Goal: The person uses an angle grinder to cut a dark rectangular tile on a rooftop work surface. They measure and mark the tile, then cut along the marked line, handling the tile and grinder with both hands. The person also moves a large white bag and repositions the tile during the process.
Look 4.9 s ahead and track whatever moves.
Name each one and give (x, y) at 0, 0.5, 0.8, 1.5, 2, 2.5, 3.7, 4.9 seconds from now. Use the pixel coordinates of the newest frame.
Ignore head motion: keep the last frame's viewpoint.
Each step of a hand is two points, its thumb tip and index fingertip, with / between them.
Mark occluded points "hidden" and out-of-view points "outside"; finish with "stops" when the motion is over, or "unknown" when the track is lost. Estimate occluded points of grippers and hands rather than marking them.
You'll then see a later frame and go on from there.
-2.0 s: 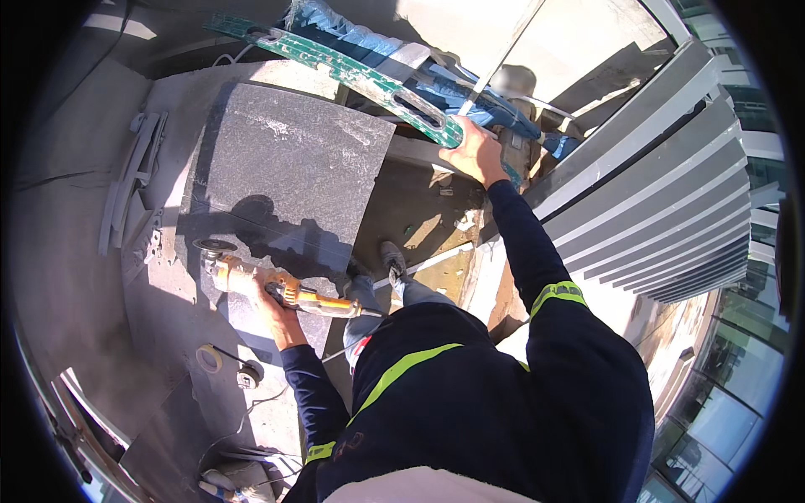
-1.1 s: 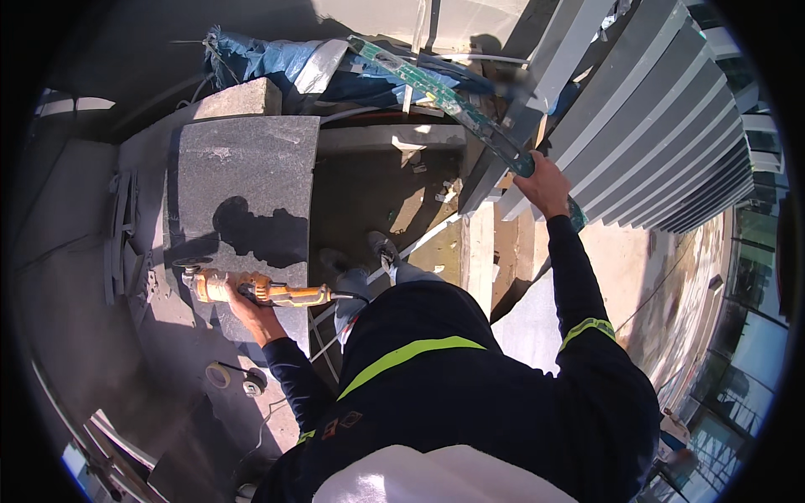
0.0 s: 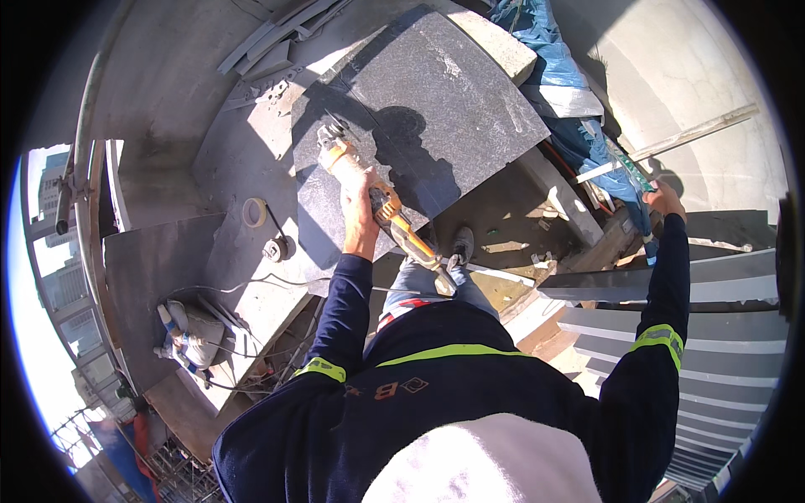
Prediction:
green spirit level: (633, 172) (620, 187) (623, 196) (610, 198) (617, 207) (605, 208) stops
orange angle grinder: (375, 196) (390, 187) (388, 186) (368, 189) (378, 192) (386, 187) (389, 176) (382, 164)
left hand: (368, 171)/(366, 170) (386, 162)/(381, 158) (381, 165)/(381, 159) (368, 170)/(369, 170) (376, 166)/(376, 169) (385, 168)/(379, 164) (390, 162)/(393, 163) (382, 160)/(386, 160)
right hand: (647, 192)/(651, 183) (628, 218)/(643, 206) (630, 224)/(646, 212) (610, 239)/(626, 234) (608, 246)/(637, 244) (603, 229)/(622, 222) (420, 243)/(431, 221) (404, 225)/(418, 198)

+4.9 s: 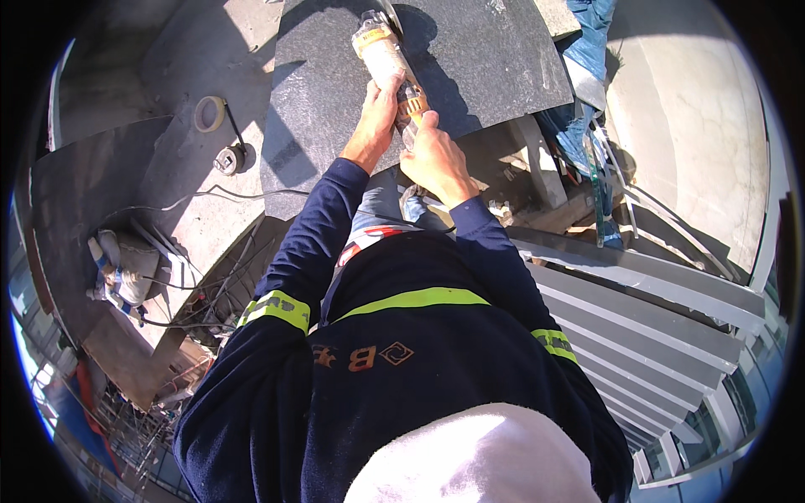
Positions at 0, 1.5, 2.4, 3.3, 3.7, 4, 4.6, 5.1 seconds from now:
orange angle grinder: (395, 78) (403, 95) (404, 101) (397, 91) (405, 107) (404, 102) (406, 104) (399, 89)
left hand: (396, 74)/(394, 75) (398, 87)/(408, 93) (399, 91)/(406, 93) (393, 77)/(401, 80) (398, 87)/(407, 90) (397, 82)/(406, 84) (402, 92)/(409, 93) (395, 71)/(401, 76)
right hand: (408, 152)/(428, 125) (418, 181)/(437, 155) (420, 183)/(438, 159) (413, 166)/(432, 141) (422, 190)/(438, 165) (421, 183)/(438, 158) (424, 195)/(443, 168) (417, 167)/(433, 141)

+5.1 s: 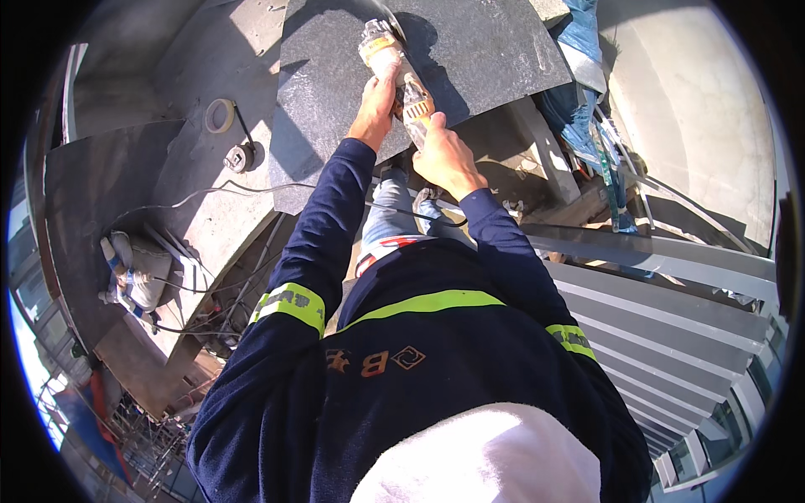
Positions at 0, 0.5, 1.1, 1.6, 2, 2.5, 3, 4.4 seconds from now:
orange angle grinder: (399, 79) (409, 100) (405, 91) (402, 85) (411, 104) (413, 106) (407, 95) (405, 93)
left hand: (394, 62)/(401, 69) (406, 88)/(411, 92) (405, 81)/(412, 83) (402, 75)/(408, 80) (410, 93)/(416, 97) (412, 95)/(419, 100) (405, 83)/(413, 88) (402, 77)/(410, 83)
right hand: (422, 152)/(436, 127) (432, 184)/(449, 157) (427, 170)/(444, 144) (426, 161)/(441, 137) (434, 185)/(450, 158) (435, 187)/(452, 161) (429, 172)/(445, 147) (429, 167)/(444, 141)

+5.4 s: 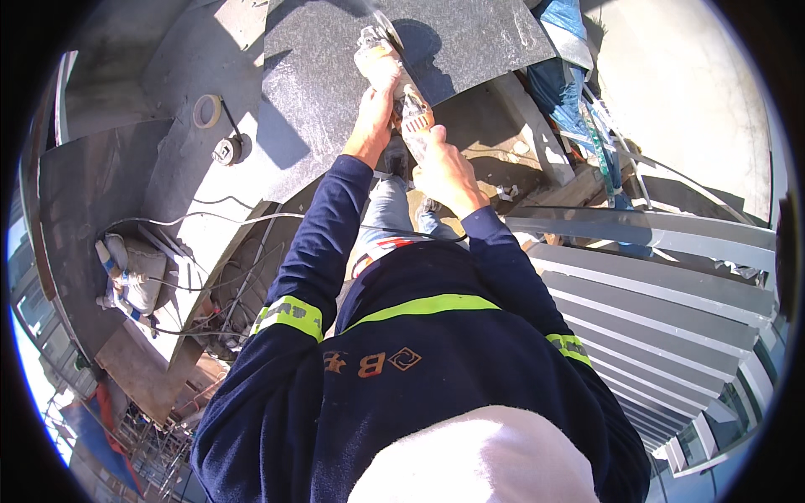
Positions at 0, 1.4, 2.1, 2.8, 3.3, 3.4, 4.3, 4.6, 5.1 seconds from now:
orange angle grinder: (396, 88) (393, 85) (397, 94) (397, 87) (404, 100) (403, 97) (407, 102) (398, 90) (407, 105)
left hand: (393, 73)/(398, 78) (392, 70)/(397, 78) (394, 76)/(400, 84) (392, 72)/(400, 78) (406, 93)/(410, 98) (404, 90)/(408, 94) (408, 99)/(411, 101) (399, 85)/(401, 88) (411, 104)/(412, 106)
right hand: (423, 167)/(435, 139) (422, 165)/(435, 137) (425, 170)/(438, 144) (423, 163)/(437, 137) (430, 179)/(444, 154) (429, 175)/(442, 149) (431, 184)/(444, 157) (424, 165)/(436, 139) (434, 186)/(447, 160)

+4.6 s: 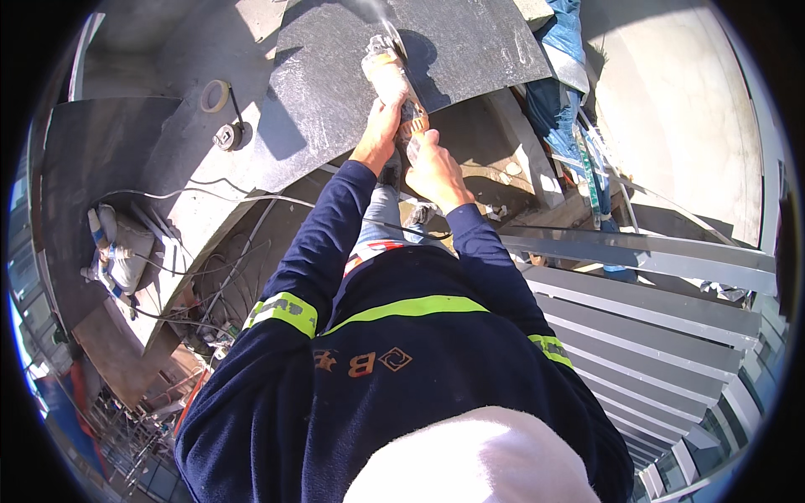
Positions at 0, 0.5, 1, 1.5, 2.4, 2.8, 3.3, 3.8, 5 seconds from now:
orange angle grinder: (398, 94) (404, 109) (401, 102) (406, 112) (405, 113) (407, 117) (403, 103) stops
left hand: (400, 90)/(401, 94) (409, 109)/(410, 112) (404, 101)/(406, 105) (408, 113)/(410, 115) (408, 114)/(409, 115) (410, 118)/(411, 120) (406, 98)/(410, 102) stops
right hand: (415, 168)/(429, 144) (422, 189)/(437, 165) (419, 180)/(432, 159) (423, 197)/(436, 170) (422, 196)/(435, 170) (425, 201)/(438, 175) (421, 178)/(435, 156) (423, 190)/(439, 166) (423, 190)/(438, 165)

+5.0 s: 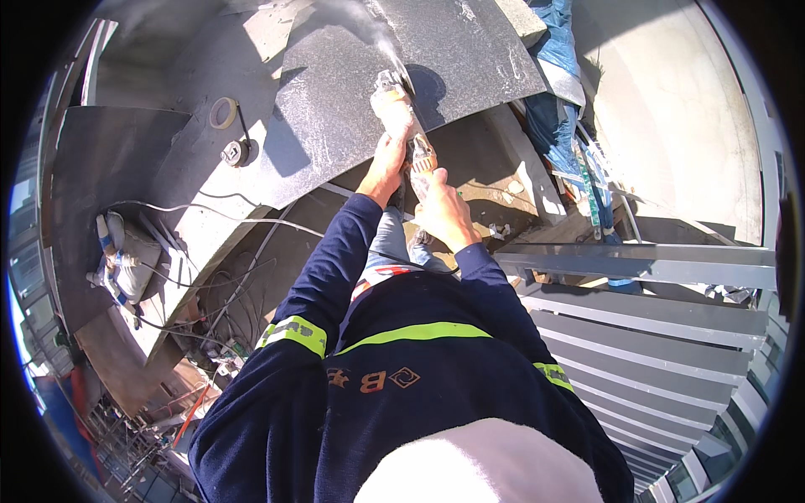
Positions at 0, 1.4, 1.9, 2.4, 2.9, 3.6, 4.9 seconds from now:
orange angle grinder: (404, 127) (414, 146) (410, 140) (411, 140) (408, 133) (409, 135) (414, 142)
left hand: (405, 121)/(411, 127) (413, 137)/(423, 146) (411, 130)/(419, 139) (412, 129)/(421, 139) (411, 122)/(420, 132) (410, 123)/(420, 135) (416, 133)/(421, 141)
right hand: (423, 207)/(438, 182) (429, 226)/(444, 203) (427, 217)/(442, 193) (427, 218)/(441, 193) (425, 208)/(439, 184) (427, 211)/(441, 188) (429, 219)/(444, 195)

